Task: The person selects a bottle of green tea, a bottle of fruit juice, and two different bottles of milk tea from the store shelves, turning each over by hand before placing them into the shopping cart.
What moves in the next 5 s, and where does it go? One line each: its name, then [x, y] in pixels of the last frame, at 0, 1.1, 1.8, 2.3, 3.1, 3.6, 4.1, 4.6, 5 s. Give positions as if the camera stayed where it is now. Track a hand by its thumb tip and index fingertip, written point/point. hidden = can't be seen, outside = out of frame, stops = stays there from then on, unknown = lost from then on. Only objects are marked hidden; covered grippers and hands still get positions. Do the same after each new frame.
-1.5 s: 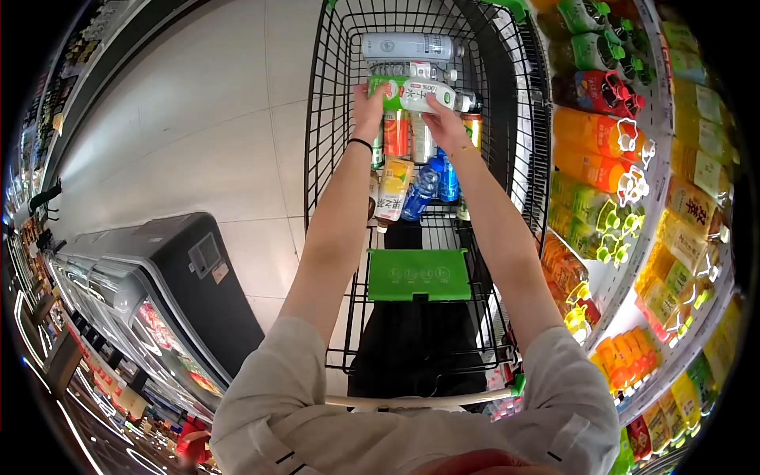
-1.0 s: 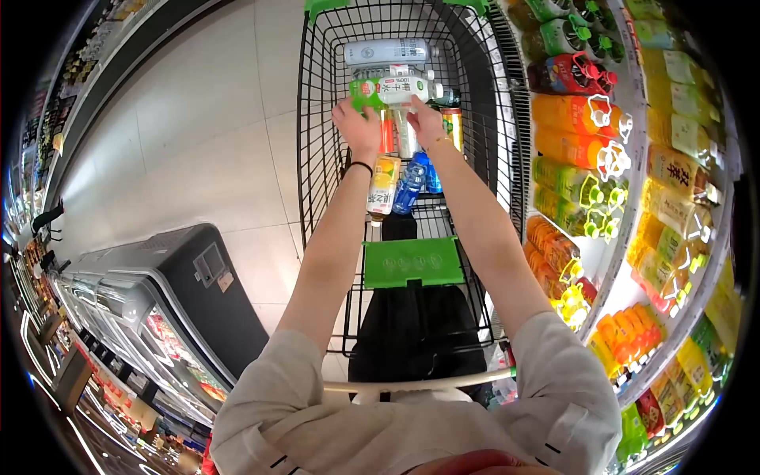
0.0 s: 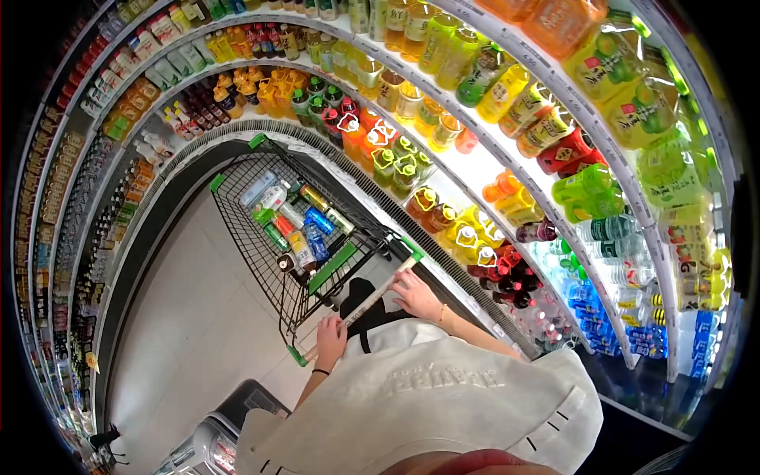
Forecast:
black wire shopping cart with green trim: [303, 234] [296, 231] [277, 216] [262, 204] [262, 194] stops
bright green lemon drink bottle: [582, 186] [582, 186] [582, 186] [582, 186] [582, 186] [582, 186] [579, 189] [573, 199] [535, 175]
left hand: [343, 325]/[340, 321] [334, 322]/[327, 322] [317, 303]/[310, 304] [293, 288]/[288, 289] [376, 200]/[377, 194] [535, 171]/[536, 188] [574, 178]/[578, 203] [570, 182]/[577, 203] [492, 151]/[529, 191]
right hand: [396, 300]/[392, 289] [384, 272]/[379, 268] [364, 248]/[359, 247] [337, 235]/[334, 235] [428, 174]/[434, 164] [582, 170]/[594, 163] [603, 176]/[619, 174] [596, 186]/[603, 188] [598, 137]/[582, 131]

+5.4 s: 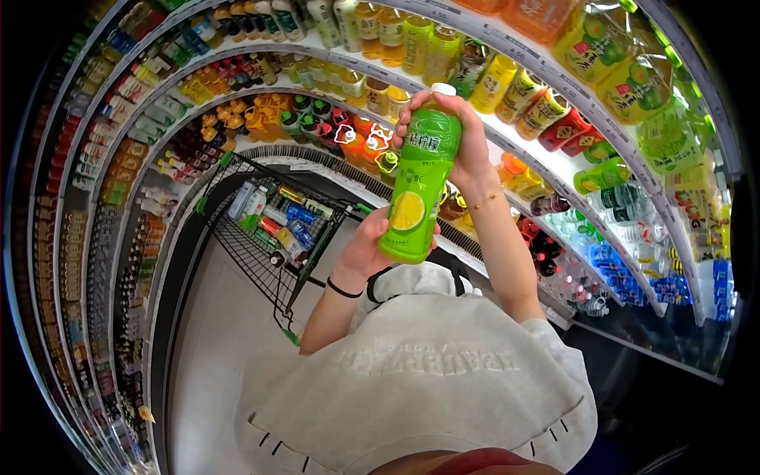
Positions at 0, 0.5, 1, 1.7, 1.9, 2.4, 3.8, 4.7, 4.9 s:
bright green lemon drink bottle: [420, 176] [301, 203] [288, 210] [286, 198] [286, 196] [278, 199] [278, 207] [293, 224] [281, 226]
left hand: [382, 217]/[430, 208] [317, 251]/[293, 236] [297, 267]/[310, 230] [320, 239]/[286, 229] [308, 250]/[298, 225] [318, 240]/[276, 237] [292, 271]/[293, 226] [305, 247]/[283, 246] [284, 250]/[265, 246]
right hand: [441, 93]/[414, 108] [266, 146]/[258, 163] [240, 154]/[230, 180] [240, 144]/[237, 167] [244, 134]/[238, 160] [241, 129]/[227, 162] [225, 154]/[223, 181] [275, 190]/[278, 203] [273, 196]/[275, 204]

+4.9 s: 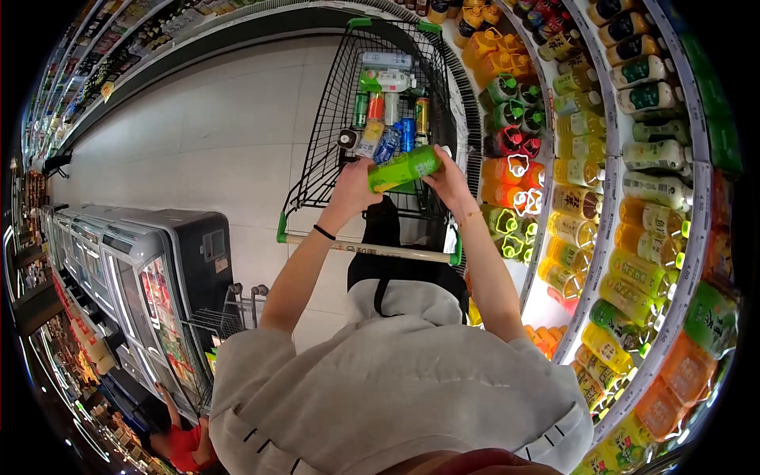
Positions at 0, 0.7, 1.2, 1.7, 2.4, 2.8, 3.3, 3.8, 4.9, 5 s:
bright green lemon drink bottle: [405, 169] [385, 102] [386, 88] [387, 59] [390, 59] [396, 56] stops
left hand: [380, 192]/[372, 164] [363, 114]/[370, 105] [367, 99]/[373, 89] [371, 72]/[374, 60] [374, 67]/[376, 56] [367, 90]/[375, 81] [364, 201]/[371, 196] [374, 255]/[371, 211] [363, 235]/[375, 194] [362, 229]/[375, 188]
right hand: [438, 147]/[427, 148] [412, 114]/[408, 117] [409, 100]/[408, 102] [412, 67]/[414, 71] [412, 64]/[416, 68] [408, 96]/[408, 93] [408, 204]/[410, 198] [437, 277]/[437, 264] [442, 249]/[442, 236] [443, 243]/[442, 229]

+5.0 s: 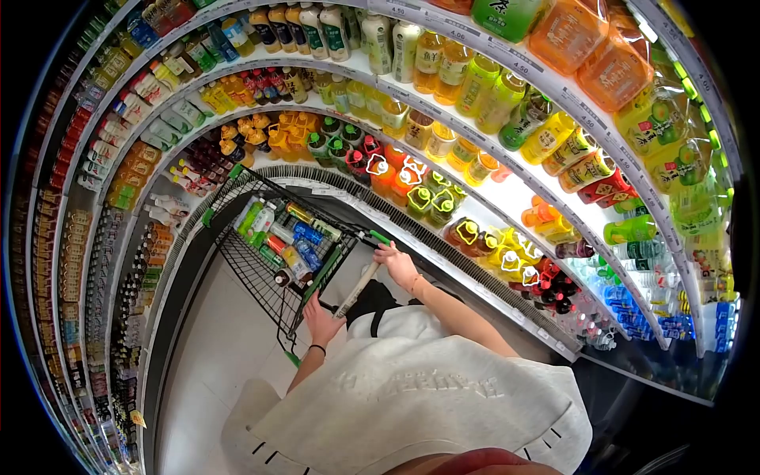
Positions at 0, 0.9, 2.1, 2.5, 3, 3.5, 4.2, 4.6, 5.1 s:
black wire shopping cart with green trim: [291, 249] [269, 233] [286, 229] stops
green tea bottle with green label: [526, 119] [526, 119] [523, 127] [524, 124] [537, 159] [534, 184] [518, 210] [513, 204] [500, 197]
left hand: [344, 317]/[317, 290] [319, 302]/[291, 274] [508, 126]/[524, 148] [511, 119]/[529, 128] [510, 143]/[528, 164] [501, 180]/[506, 154] [477, 220]/[494, 196] [471, 228]/[488, 214] [482, 251]/[468, 207]
right hand: [387, 264]/[375, 258] [356, 248]/[349, 244] [540, 103]/[554, 103] [538, 99]/[551, 107] [581, 162]/[579, 159] [593, 210]/[583, 184] [580, 188]/[569, 187] [560, 155]/[544, 155] [537, 137]/[520, 141]

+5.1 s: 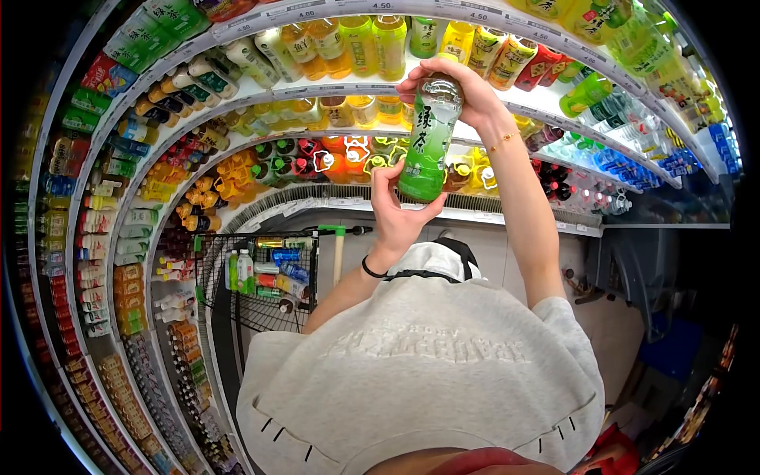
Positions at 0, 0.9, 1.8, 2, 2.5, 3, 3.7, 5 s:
green tea bottle with green label: [430, 137] [420, 146] [405, 144] [401, 146] [397, 149] [394, 156] [385, 161] [257, 294]
left hand: [442, 196]/[403, 165] [432, 207]/[394, 173] [397, 204]/[372, 170] [388, 206]/[377, 178] [393, 208]/[372, 175] [392, 204]/[369, 171] [389, 204]/[353, 181] [260, 317]/[251, 319]
right hand: [430, 62]/[415, 76] [417, 59]/[404, 56] [410, 63]/[389, 60] [403, 68]/[383, 70] [397, 75]/[382, 72] [383, 122]/[378, 125] [394, 99]/[389, 107] [244, 275]/[251, 275]

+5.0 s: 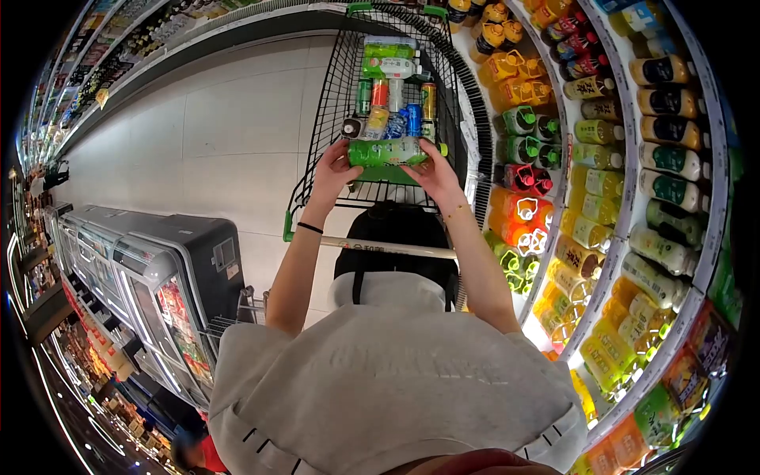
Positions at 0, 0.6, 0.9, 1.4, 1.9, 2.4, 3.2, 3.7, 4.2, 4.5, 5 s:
black wire shopping cart with green trim: [389, 116] [389, 116] [389, 116] [389, 116] [389, 116] [389, 116] [389, 116] [402, 133] [398, 127] [401, 127] [394, 120]
green tea bottle with green label: [392, 152] [391, 75] [389, 77] [386, 84] [388, 86] [394, 90] stops
left hand: [361, 169]/[352, 143] [368, 79]/[364, 75] [369, 79]/[364, 77] [371, 88]/[365, 86] [374, 90]/[362, 82] [369, 102]/[366, 89] [349, 189]/[352, 186] [355, 211]/[353, 206] [356, 210]/[352, 214] [356, 210]/[347, 216] [353, 203]/[350, 196]
right hand: [423, 142]/[419, 142] [411, 67]/[409, 70] [406, 68]/[405, 74] [403, 80]/[403, 86] [405, 85]/[404, 90] [411, 98]/[410, 100] [402, 173]/[403, 169] [426, 245]/[433, 231] [431, 268]/[434, 259] [436, 267]/[436, 259] [437, 258]/[438, 254]

